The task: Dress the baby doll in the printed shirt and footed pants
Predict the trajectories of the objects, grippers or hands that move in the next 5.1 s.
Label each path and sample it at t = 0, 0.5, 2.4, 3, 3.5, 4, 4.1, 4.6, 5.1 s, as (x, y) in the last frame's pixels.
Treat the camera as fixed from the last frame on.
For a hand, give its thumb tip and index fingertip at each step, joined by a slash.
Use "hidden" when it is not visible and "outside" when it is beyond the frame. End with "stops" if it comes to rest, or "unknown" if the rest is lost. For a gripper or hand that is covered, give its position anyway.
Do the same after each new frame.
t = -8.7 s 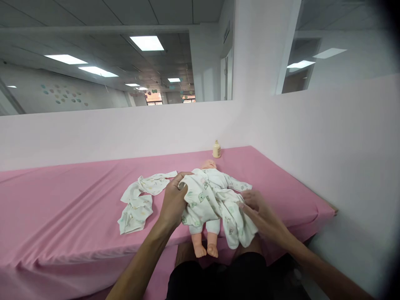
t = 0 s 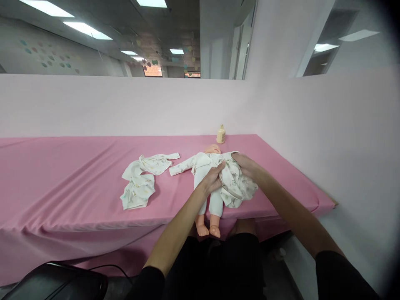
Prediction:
white printed baby pants: (236, 183) (234, 185) (173, 198) (167, 200) (173, 199) (175, 202) (174, 203) (172, 203) (171, 197)
left hand: (226, 161)/(231, 163) (226, 159)/(228, 160) (173, 189)/(175, 188) (163, 186)/(172, 181) (171, 185)/(178, 185) (176, 188)/(179, 188) (175, 186)/(180, 188) (177, 188)/(183, 191) (180, 195)/(184, 192)
right hand: (228, 160)/(230, 161) (227, 158)/(226, 162) (187, 178)/(191, 180) (186, 173)/(188, 175) unknown

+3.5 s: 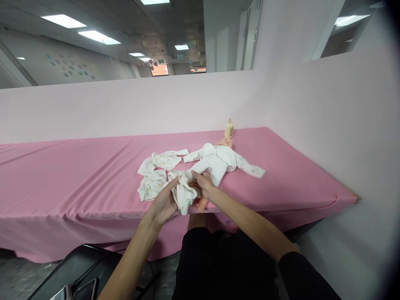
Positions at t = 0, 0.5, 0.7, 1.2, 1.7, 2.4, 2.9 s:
white printed baby pants: (184, 192) (186, 194) (185, 195) (183, 195) (182, 190) (182, 186) (188, 184)
left hand: (181, 178)/(188, 179) (186, 181)/(188, 182) (185, 180)/(190, 182) (186, 182)/(192, 184) (190, 188)/(193, 185) (187, 189)/(187, 196) (185, 196)/(177, 181)

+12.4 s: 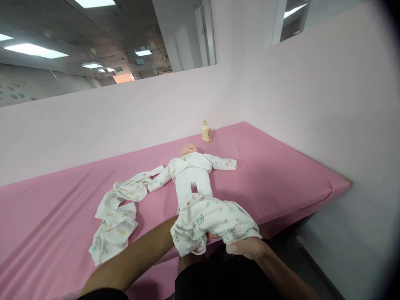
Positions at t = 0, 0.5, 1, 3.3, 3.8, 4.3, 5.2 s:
white printed baby pants: (214, 222) (213, 223) (207, 228) (218, 251) (209, 242) (208, 232) (208, 224)
right hand: (229, 247)/(221, 221) (211, 221)/(207, 204) (227, 208)/(215, 205) (230, 235)/(229, 222) (217, 218)/(214, 213) (219, 201)/(212, 201) (210, 239)/(211, 220)

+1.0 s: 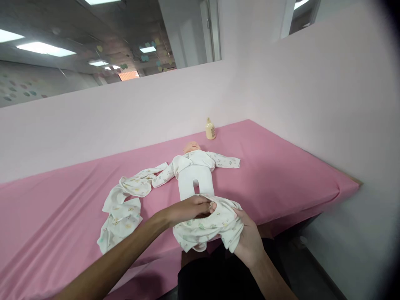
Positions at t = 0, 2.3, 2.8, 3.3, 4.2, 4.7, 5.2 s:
white printed baby pants: (209, 225) (219, 248) (211, 239) (210, 229) (210, 221) (207, 224) (207, 218)
right hand: (229, 206)/(217, 203) (232, 233)/(231, 220) (219, 216)/(216, 211) (221, 199)/(214, 199) (212, 237)/(213, 218) (223, 229)/(217, 216) (227, 220)/(229, 208)

